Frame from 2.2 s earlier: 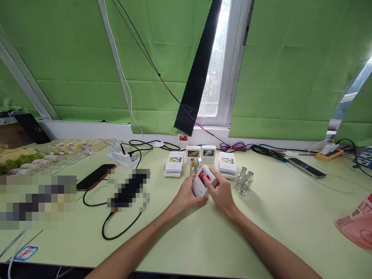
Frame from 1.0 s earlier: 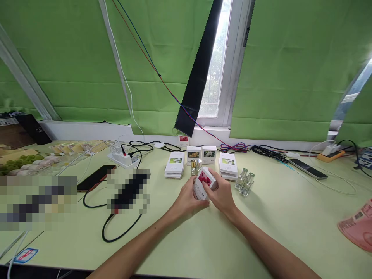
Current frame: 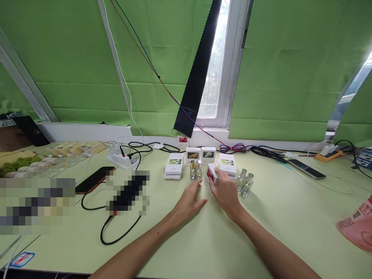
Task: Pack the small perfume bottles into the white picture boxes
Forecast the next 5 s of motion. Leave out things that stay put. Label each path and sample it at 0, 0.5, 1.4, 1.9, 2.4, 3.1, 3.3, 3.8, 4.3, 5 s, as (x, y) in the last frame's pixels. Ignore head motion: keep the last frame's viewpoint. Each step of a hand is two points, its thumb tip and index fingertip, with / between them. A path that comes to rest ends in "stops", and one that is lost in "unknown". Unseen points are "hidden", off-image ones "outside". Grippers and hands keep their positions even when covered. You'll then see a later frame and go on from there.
white box with red picture: (212, 175) (207, 168) (206, 162) (205, 161) (206, 160) stops
left hand: (205, 200)/(204, 181) (205, 200)/(205, 186) (205, 200)/(206, 192) (192, 181)/(195, 178) (183, 176)/(175, 162) (181, 175)/(176, 163) (180, 176)/(176, 164) (180, 175)/(176, 163) (177, 171)/(176, 164) (174, 170)/(176, 164)
right hand: (213, 178)/(213, 169) (210, 171)/(209, 167) (212, 160)/(208, 156) (212, 157)/(209, 152) (211, 164)/(206, 154) (197, 174)/(195, 161) (198, 175)/(196, 161) (200, 177)/(199, 159) (203, 178)/(201, 161) (208, 181)/(204, 162)

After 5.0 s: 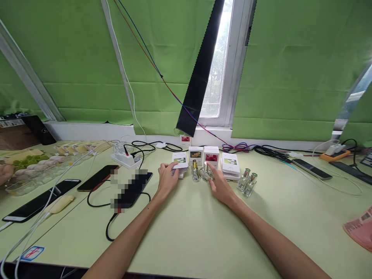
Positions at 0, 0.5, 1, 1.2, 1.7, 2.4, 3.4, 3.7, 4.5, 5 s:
white box with green picture: (180, 160) (180, 161) (181, 161) (181, 161) (181, 161) (180, 160) (185, 171) (192, 179) (195, 181) (198, 182)
left hand: (177, 169)/(179, 163) (178, 173)/(179, 163) (180, 176)/(180, 163) (180, 176)/(181, 163) (177, 174)/(179, 163) (176, 168)/(179, 163) (183, 172)/(184, 173) (189, 178)/(186, 183) (193, 174)/(192, 165) (195, 173)/(196, 169)
right hand: (211, 179)/(207, 161) (213, 179)/(207, 162) (216, 176)/(207, 161) (211, 176)/(206, 160) (206, 177)/(210, 159) (204, 177)/(210, 158) (203, 177)/(208, 158) (202, 177)/(206, 159) (205, 181)/(207, 160) (207, 179)/(207, 162)

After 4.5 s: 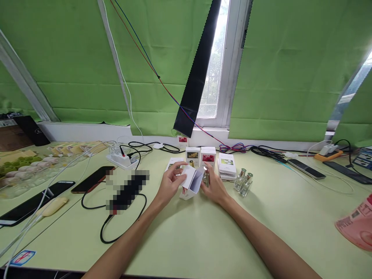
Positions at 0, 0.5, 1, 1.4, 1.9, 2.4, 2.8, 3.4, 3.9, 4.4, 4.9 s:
white box with green picture: (191, 182) (194, 183) (195, 184) (200, 182) (201, 181) (202, 181) (203, 183) (201, 186) stops
glass perfume bottle with silver cap: (206, 177) (207, 177) (207, 177) hidden hidden hidden hidden (217, 168) (215, 169) (213, 172) (213, 173)
left hand: (189, 174)/(188, 165) (192, 174)/(193, 169) (196, 179)/(192, 172) (204, 196)/(193, 178) (207, 198)/(195, 182) (208, 196)/(194, 178) (204, 199)/(196, 178) (201, 200)/(196, 180) (202, 200)/(198, 177) (203, 200)/(199, 174) (203, 201)/(200, 175)
right hand: (202, 182)/(204, 161) (203, 180)/(204, 163) (204, 179)/(204, 164) (208, 181)/(205, 165) (211, 186)/(205, 165) (210, 185)/(203, 166) (212, 182)/(211, 162) (220, 166)/(227, 156) (217, 168)/(223, 159) (214, 169)/(220, 161) (214, 169)/(220, 161)

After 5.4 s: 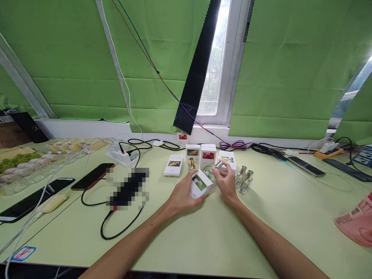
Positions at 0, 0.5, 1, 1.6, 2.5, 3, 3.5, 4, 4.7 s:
glass perfume bottle with silver cap: (212, 170) (211, 170) (211, 170) (211, 171) (212, 172) (212, 173) (212, 174) (213, 176) (213, 179)
right hand: (212, 167)/(218, 160) (211, 168)/(216, 161) (210, 169)/(215, 162) (209, 169)/(214, 163) (211, 168)/(216, 168) (212, 167)/(217, 170) stops

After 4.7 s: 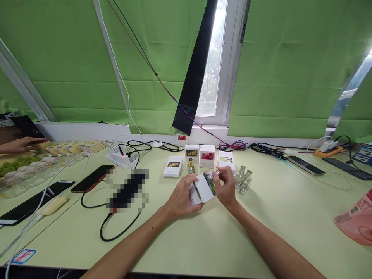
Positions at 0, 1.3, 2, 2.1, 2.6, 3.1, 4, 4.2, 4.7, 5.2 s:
white box with green picture: (201, 189) (200, 189) (197, 187) (197, 187) (194, 181) (194, 181) (196, 183) stops
glass perfume bottle with silver cap: (212, 180) (210, 183) (208, 178) (208, 178) (212, 174) (212, 175) (209, 176) stops
left hand: (201, 202)/(199, 180) (201, 202)/(196, 182) (200, 199)/(193, 180) (201, 198)/(193, 179) (200, 193)/(189, 176) (200, 193)/(188, 177) (202, 194)/(192, 177) stops
right hand: (214, 172)/(216, 172) (217, 175)/(214, 175) (204, 180)/(209, 170) (205, 179)/(211, 169) (215, 173)/(225, 164) (215, 175)/(227, 164) (212, 173)/(220, 164) (211, 174)/(219, 165) (207, 175)/(213, 166) (206, 174)/(213, 166)

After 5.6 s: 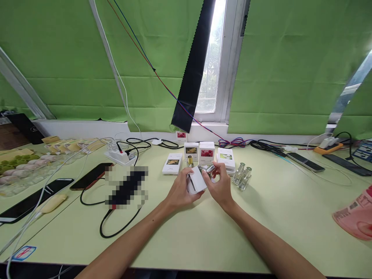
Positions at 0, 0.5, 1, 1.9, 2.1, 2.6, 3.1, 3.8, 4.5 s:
right hand: (205, 171)/(212, 166) (210, 166)/(209, 168) (209, 167)/(207, 168) (208, 167)/(203, 176) (208, 167)/(201, 174) (208, 167)/(199, 172) (208, 168)/(196, 172) (211, 168)/(198, 166) (210, 171)/(203, 167)

